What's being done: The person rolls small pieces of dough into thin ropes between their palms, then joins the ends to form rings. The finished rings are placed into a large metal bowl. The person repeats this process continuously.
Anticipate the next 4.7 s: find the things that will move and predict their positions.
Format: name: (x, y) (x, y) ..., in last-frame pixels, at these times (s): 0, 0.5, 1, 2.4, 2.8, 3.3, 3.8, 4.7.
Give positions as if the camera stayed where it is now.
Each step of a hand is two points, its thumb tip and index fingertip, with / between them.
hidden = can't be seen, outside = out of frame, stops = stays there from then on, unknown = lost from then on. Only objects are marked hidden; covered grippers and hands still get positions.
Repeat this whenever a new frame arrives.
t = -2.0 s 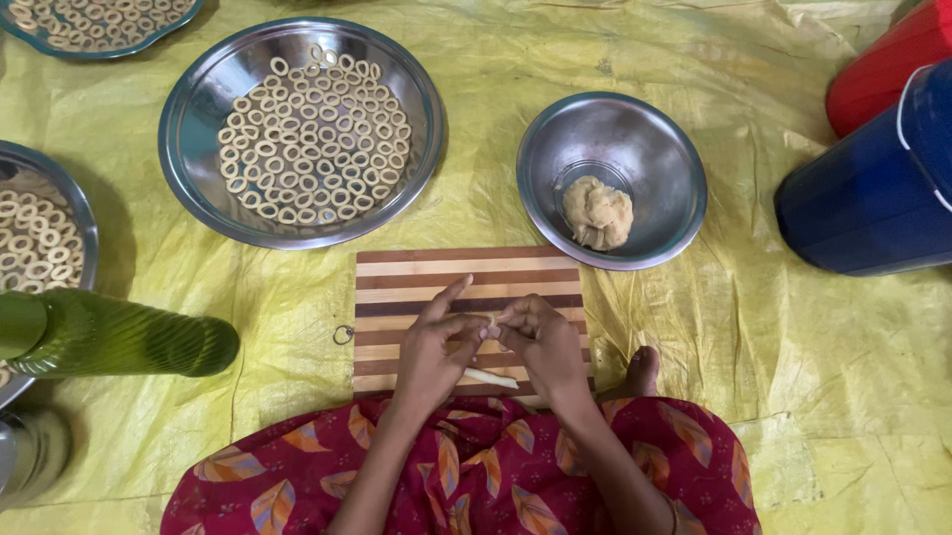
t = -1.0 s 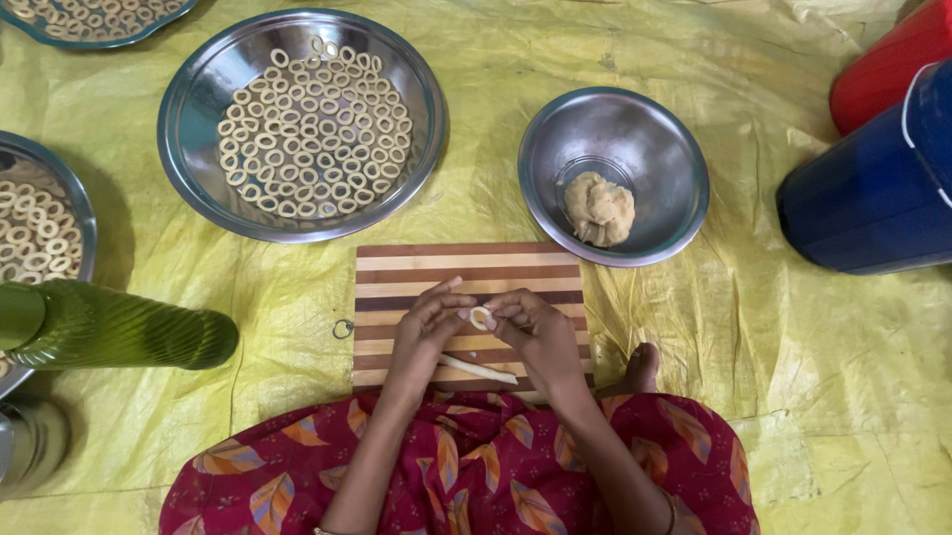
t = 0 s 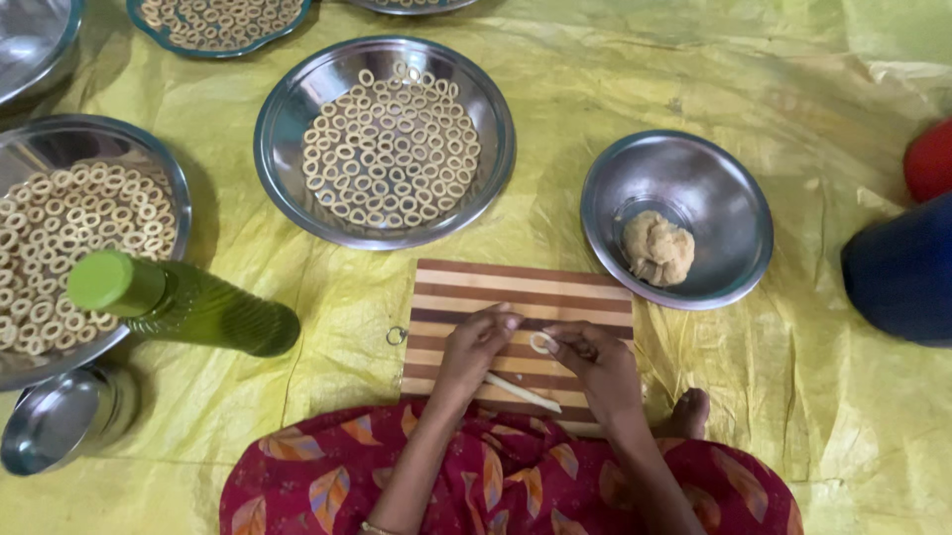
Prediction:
small dough ring: (543, 343) (493, 233) (464, 282) (390, 268) (413, 268) (463, 259) (579, 285) (490, 216)
wide steel bowl of dough rings: (385, 143) (385, 143) (385, 143) (385, 143) (385, 143) (385, 143) (400, 166) (384, 166)
left hand: (511, 324)/(520, 322) (463, 291)/(478, 292) (452, 291)/(457, 279) (382, 278)/(369, 258) (404, 276)/(392, 256) (437, 284)/(431, 266) (403, 288)/(386, 282) (424, 284)/(401, 273)
right hand: (552, 349)/(551, 337) (500, 242)/(493, 225) (480, 281)/(474, 274) (430, 259)/(419, 247) (433, 273)/(427, 257) (475, 266)/(475, 252) (587, 291)/(589, 282) (500, 217)/(497, 204)

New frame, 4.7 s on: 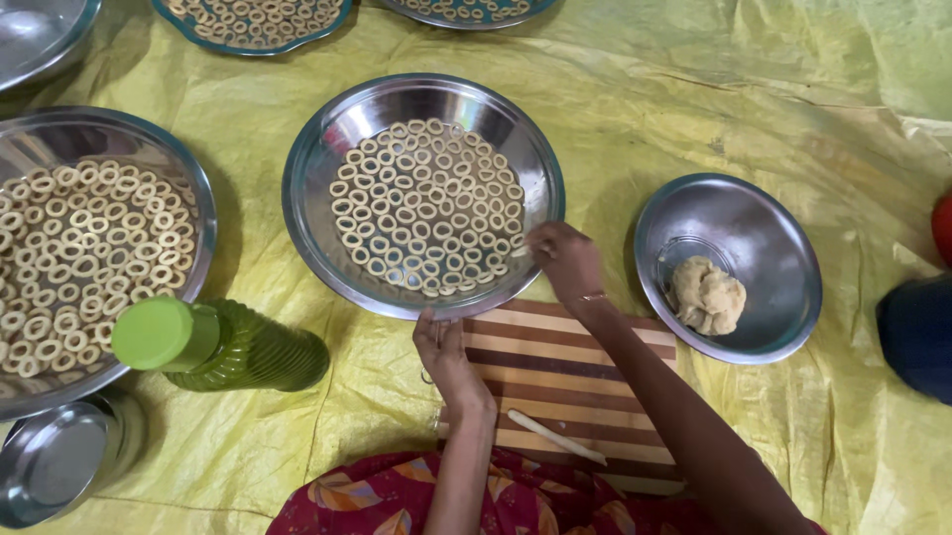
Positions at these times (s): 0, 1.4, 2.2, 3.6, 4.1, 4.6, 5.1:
thick dough rope: (556, 437) (556, 437) (568, 534) (534, 419) stops
left hand: (454, 320)/(427, 305) (486, 363)/(472, 343) (570, 491)/(587, 484) (545, 437)/(575, 408) (488, 493)/(560, 456) outside/(521, 463) outside/(502, 463)
right hand: (532, 251)/(530, 238) (583, 459)/(589, 436) (594, 515)/(587, 493) (545, 482)/(542, 466) (497, 520)/(517, 462) outside/(529, 469) (482, 498)/(520, 447)

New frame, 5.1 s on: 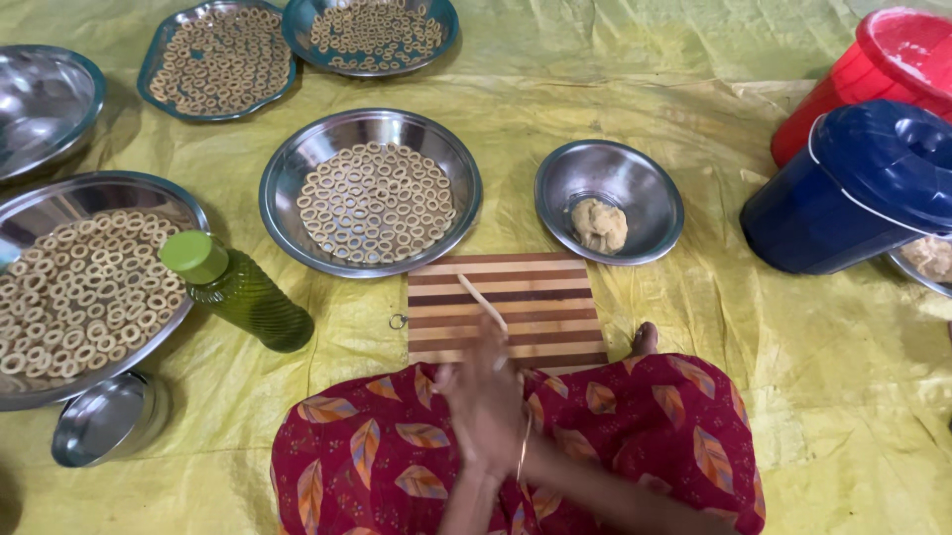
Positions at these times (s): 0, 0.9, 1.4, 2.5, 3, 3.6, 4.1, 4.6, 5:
small thin piece of dough: hidden (512, 393) (511, 379) hidden (480, 410) (479, 407) (456, 357) (480, 330) (482, 335)
left hand: (439, 387)/(470, 350) (475, 379)/(550, 355) (459, 369)/(528, 336) (430, 380)/(459, 331) (446, 372)/(491, 334) (429, 364)/(480, 328) (425, 333)/(470, 321) (457, 305)/(485, 304) (457, 310)/(488, 307)
right hand: (452, 357)/(472, 312) (507, 304)/(522, 260) (523, 274)/(534, 240) (429, 367)/(447, 316) (450, 310)/(471, 268) (492, 267)/(502, 245) (509, 330)/(521, 321) (508, 320)/(510, 314) (505, 321)/(498, 310)

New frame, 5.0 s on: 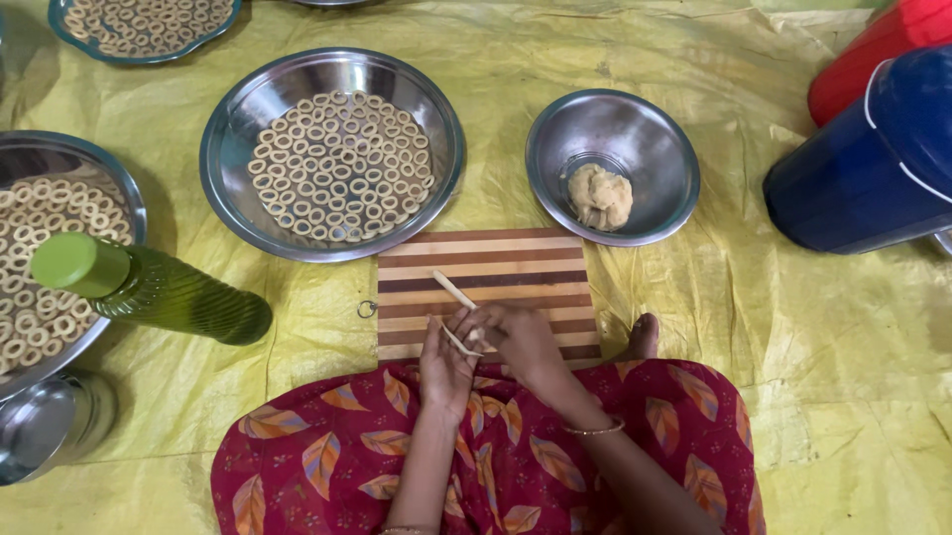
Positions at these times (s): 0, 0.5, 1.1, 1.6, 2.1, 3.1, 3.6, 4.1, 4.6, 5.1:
small thin piece of dough: (460, 343) (483, 348) (485, 355) (466, 378) (480, 352) (520, 480) (518, 504) (517, 527) outside hidden
left hand: (431, 316)/(467, 309) (475, 334)/(482, 303) (493, 358)/(491, 311) (476, 362)/(468, 306) (478, 336)/(466, 301) (532, 447)/(534, 365) outside/(523, 419) (456, 512)/(508, 423) (457, 475)/(504, 411) (454, 476)/(490, 407)
right hand: (484, 334)/(477, 320) (511, 300)/(503, 284) (498, 280)/(493, 259) (501, 270)/(496, 240) (494, 275)/(492, 244) outside outside/(452, 483) (487, 490)/(474, 417) (482, 480)/(481, 397) outside/(429, 458)

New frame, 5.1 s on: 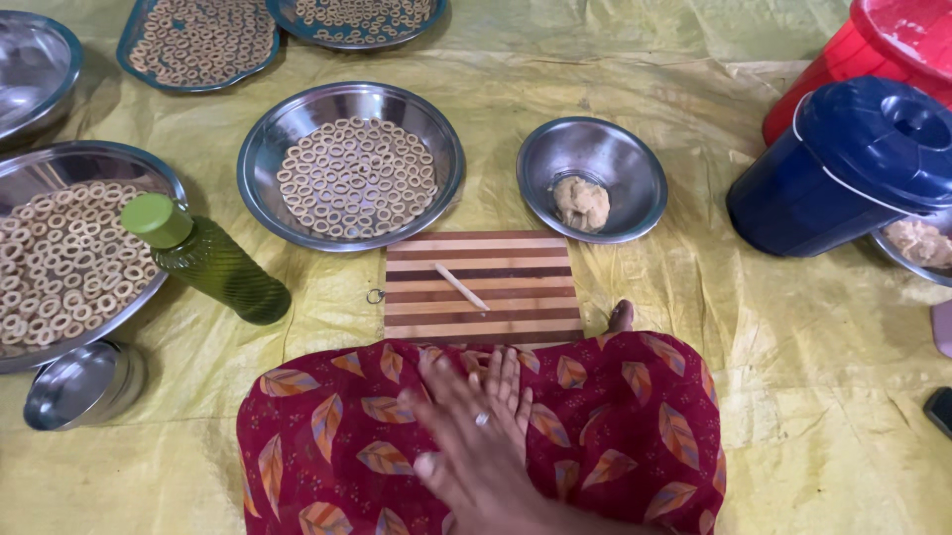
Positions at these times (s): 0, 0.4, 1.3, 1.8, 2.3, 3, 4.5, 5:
small thin piece of dough: hidden hidden hidden hidden hidden hidden (469, 415) (495, 424)
left hand: (447, 408)/(480, 358) (447, 404)/(485, 352) (425, 390)/(479, 350) (430, 383)/(484, 344) (436, 392)/(475, 348) (431, 382)/(475, 341) (436, 379)/(491, 349) (440, 383)/(495, 355)
right hand: (429, 434)/(427, 376) (409, 529)/(430, 420) (430, 412)/(437, 361) (430, 383)/(456, 327) (422, 394)/(461, 339) (445, 362)/(458, 319) (448, 331)/(462, 288) (464, 309)/(477, 275)

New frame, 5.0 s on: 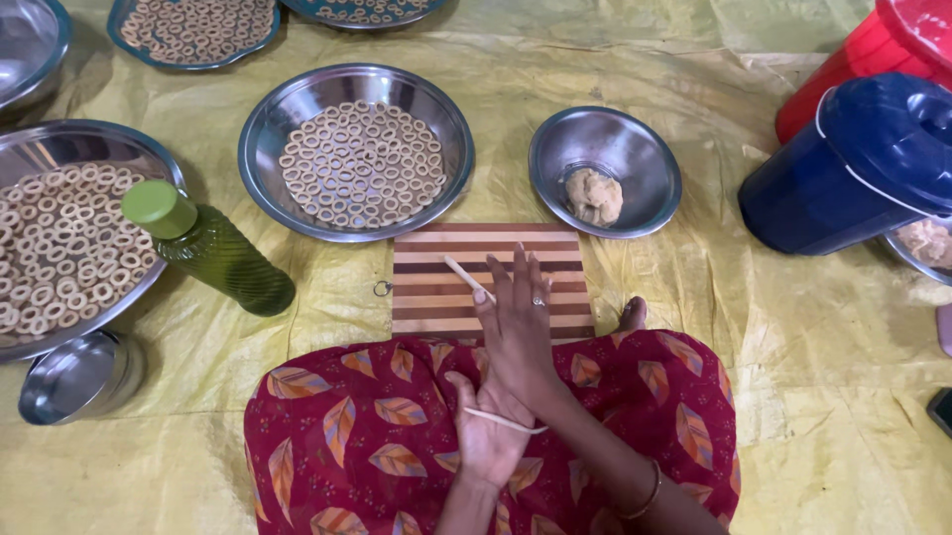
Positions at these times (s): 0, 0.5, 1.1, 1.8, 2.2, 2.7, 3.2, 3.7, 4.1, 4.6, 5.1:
small thin piece of dough: (504, 421) (481, 409) (498, 413) (474, 384) (528, 363) (521, 351) (507, 363) (514, 362) (516, 363) (492, 336) (473, 242)
left hand: (447, 378)/(501, 350) (449, 384)/(499, 358) (432, 367)/(495, 329) (431, 350)/(463, 309) (510, 367)/(529, 376) (509, 370)/(511, 363) (504, 369)/(508, 354) (506, 372)/(509, 354) (509, 374)/(513, 362) (487, 339)/(492, 326) (475, 246)/(480, 234)
right hand: (477, 304)/(488, 269) (471, 328)/(481, 290) (491, 316)/(504, 276) (505, 383)/(499, 372) (550, 348)/(545, 338) (545, 363)/(536, 348) (519, 375)/(517, 363) (522, 372)/(522, 362) (526, 370)/(525, 361) (552, 325)/(545, 315) (483, 290)/(485, 282)

